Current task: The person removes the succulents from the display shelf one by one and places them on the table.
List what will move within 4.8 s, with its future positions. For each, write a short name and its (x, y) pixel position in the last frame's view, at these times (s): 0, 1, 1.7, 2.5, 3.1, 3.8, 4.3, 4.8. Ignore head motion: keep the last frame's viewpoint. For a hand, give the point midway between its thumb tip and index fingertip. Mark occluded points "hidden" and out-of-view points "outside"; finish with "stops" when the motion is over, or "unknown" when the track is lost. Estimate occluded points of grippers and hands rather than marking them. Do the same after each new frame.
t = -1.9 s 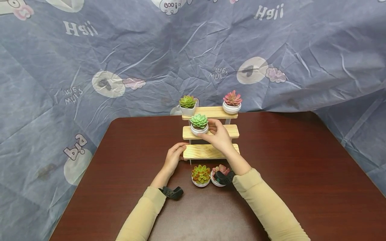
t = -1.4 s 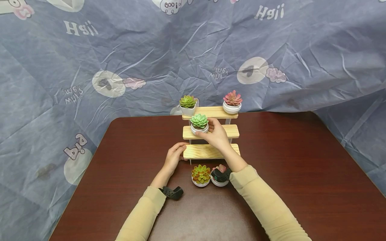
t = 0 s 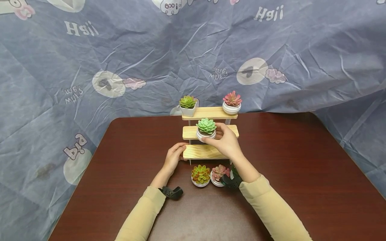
mint green succulent in round white pot: (206, 129) (217, 136) (227, 141) (238, 142) (246, 144) (253, 148) (255, 151) (254, 154)
right hand: (212, 131) (223, 139) (232, 144) (244, 144) (252, 147) (259, 150) (261, 153) (261, 155)

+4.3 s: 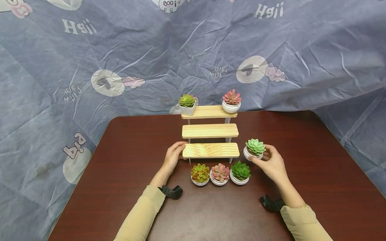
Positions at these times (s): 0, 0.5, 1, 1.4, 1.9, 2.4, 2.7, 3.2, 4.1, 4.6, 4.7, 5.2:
right hand: (261, 151) (260, 153) (259, 156) (259, 157) (258, 154) (259, 144) (257, 137) (253, 125) (247, 111) (243, 105) (242, 105) (238, 104)

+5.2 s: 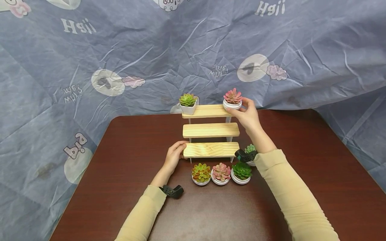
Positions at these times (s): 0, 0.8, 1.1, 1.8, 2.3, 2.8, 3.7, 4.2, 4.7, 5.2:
pink succulent in round white pot: (233, 100) (234, 101) (236, 102) (245, 109) (253, 116) (261, 124) (273, 139) (276, 145) (278, 151) (278, 153)
right hand: (240, 103) (240, 103) (241, 105) (249, 111) (258, 118) (267, 127) (278, 141) (281, 147) (284, 153) (284, 155)

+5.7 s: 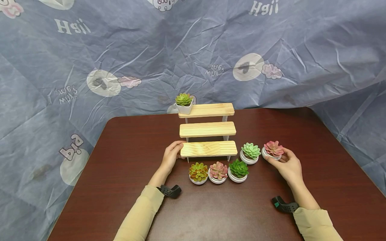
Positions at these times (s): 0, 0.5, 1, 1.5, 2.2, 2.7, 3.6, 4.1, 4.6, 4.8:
right hand: (279, 153) (278, 152) (277, 153) (279, 149) (276, 136) (263, 125) (237, 114) (224, 111) (216, 109) (213, 108)

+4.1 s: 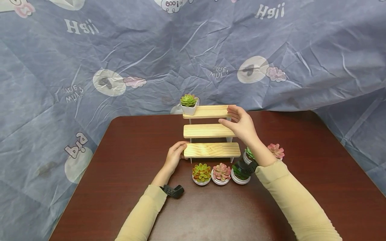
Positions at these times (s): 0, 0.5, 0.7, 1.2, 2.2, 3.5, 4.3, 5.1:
lime green succulent in square white pot: (189, 104) (189, 104) (189, 104) (189, 104) (189, 104) (195, 104) (210, 105) (230, 114)
right hand: (229, 112) (220, 110) (217, 110) (209, 108) (197, 103) (202, 103) (217, 105) (237, 114)

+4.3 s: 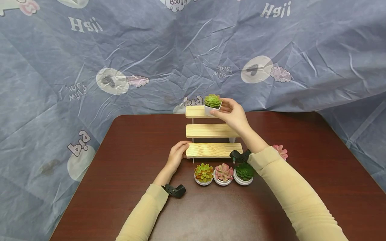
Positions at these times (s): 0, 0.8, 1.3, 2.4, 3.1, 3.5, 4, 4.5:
lime green succulent in square white pot: (213, 104) (234, 114) (244, 123) (263, 145) (271, 160) (273, 165) (270, 173) (266, 175)
right hand: (220, 105) (241, 115) (251, 124) (272, 147) (277, 162) (280, 166) (277, 174) (274, 177)

